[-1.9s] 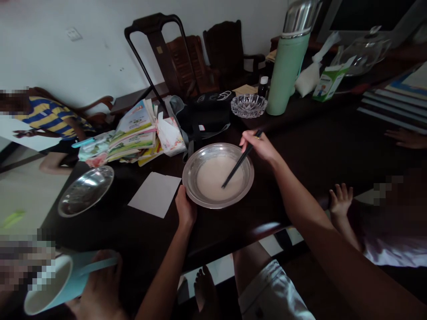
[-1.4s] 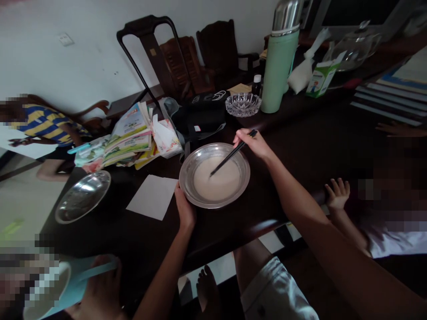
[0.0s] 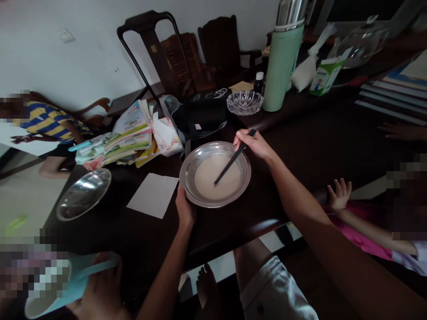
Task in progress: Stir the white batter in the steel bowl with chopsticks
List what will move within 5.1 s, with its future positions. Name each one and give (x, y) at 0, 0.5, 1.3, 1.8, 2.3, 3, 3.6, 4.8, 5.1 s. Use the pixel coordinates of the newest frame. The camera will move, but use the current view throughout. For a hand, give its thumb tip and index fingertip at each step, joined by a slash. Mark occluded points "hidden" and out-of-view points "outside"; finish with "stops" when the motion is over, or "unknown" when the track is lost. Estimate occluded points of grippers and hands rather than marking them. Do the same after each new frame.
pair of black chopsticks: (235, 157) (243, 147) (249, 149) (237, 158) (237, 150) (233, 153) (243, 156) (237, 155) (243, 148)
right hand: (240, 128)/(238, 142) (245, 123)/(242, 138) (247, 122)/(244, 138) (239, 128)/(237, 142) (241, 126)/(239, 138) (238, 129)/(235, 140) (243, 125)/(239, 139) (242, 129)/(241, 137) (243, 128)/(247, 130)

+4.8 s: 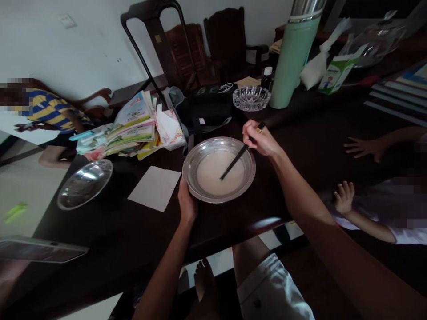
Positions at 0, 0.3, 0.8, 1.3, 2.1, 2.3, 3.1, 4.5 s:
pair of black chopsticks: (242, 151) (249, 144) (238, 150) (241, 143) (250, 142) (236, 152) (241, 145) (238, 146)
right hand: (249, 124)/(247, 132) (250, 123)/(253, 125) (244, 126)/(246, 129) (246, 125)/(247, 131) (248, 121)/(248, 129) (243, 127)/(241, 133) (246, 125)/(244, 130) (245, 127)/(242, 133)

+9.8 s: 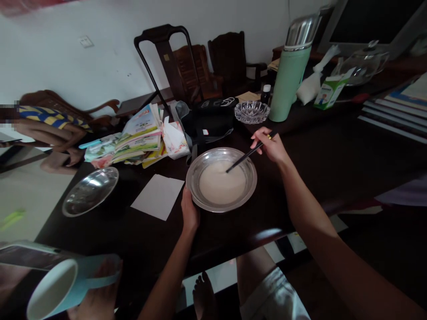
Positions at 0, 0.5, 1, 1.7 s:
pair of black chopsticks: (252, 151) (247, 160) (240, 156) (240, 158)

